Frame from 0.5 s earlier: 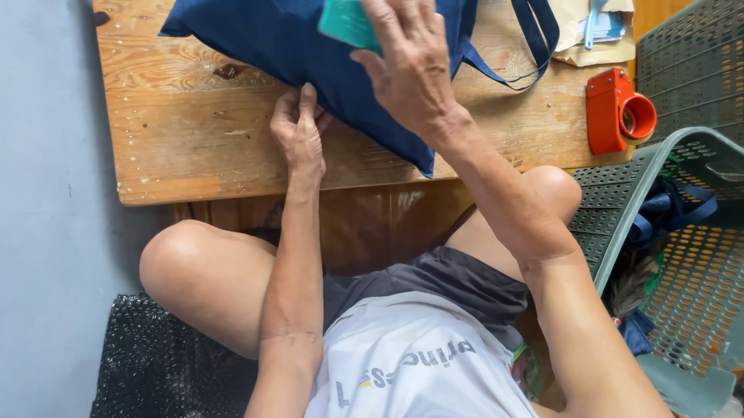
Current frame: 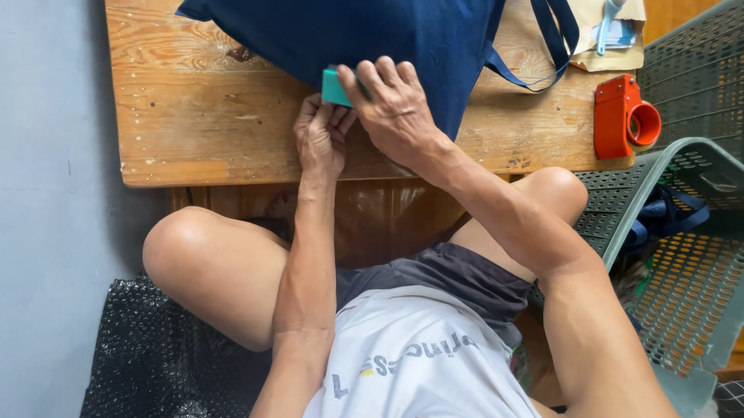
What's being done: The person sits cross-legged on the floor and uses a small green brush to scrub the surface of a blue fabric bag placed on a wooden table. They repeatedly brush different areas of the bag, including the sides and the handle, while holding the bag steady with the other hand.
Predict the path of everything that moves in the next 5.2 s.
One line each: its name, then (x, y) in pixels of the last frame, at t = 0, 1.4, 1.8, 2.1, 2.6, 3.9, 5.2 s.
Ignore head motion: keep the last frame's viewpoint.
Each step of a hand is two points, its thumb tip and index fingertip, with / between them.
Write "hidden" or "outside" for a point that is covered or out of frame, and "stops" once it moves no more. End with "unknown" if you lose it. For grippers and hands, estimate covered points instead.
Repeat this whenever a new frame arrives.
small green brush: (344, 87) (327, 88) (317, 121) (381, 40) (367, 109) (419, 164) (502, 91)
blue fabric bag: (366, 29) (370, 58) (374, 56) (363, 53) (369, 57) (378, 57) (403, 51)
left hand: (327, 95)/(327, 102) (329, 111)/(334, 112) (332, 112)/(340, 112) (356, 104)/(347, 125) (351, 113)/(349, 113) (379, 113)/(386, 120) (409, 105)/(405, 119)
right hand: (361, 89)/(343, 70) (323, 102)/(338, 70) (322, 129)/(329, 97) (374, 61)/(396, 15) (362, 131)/(379, 95) (419, 178)/(421, 144) (501, 102)/(512, 66)

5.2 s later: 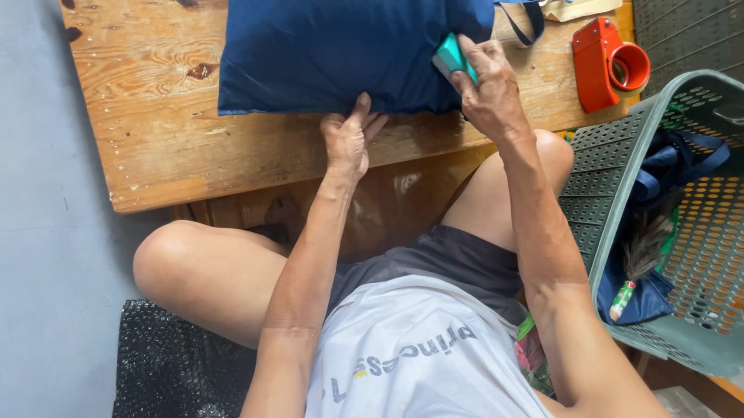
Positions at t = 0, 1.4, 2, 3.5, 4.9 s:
small green brush: (455, 62) (243, 89) (222, 54) (323, 103) (358, 60)
left hand: (363, 93)/(364, 108) (250, 111)/(247, 120) (206, 101)/(227, 82) (252, 95)/(267, 91) (314, 104)/(317, 95)
right hand: (456, 73)/(459, 34) (252, 98)/(246, 64) (229, 76)/(227, 35) (330, 116)/(309, 85) (384, 63)/(354, 46)

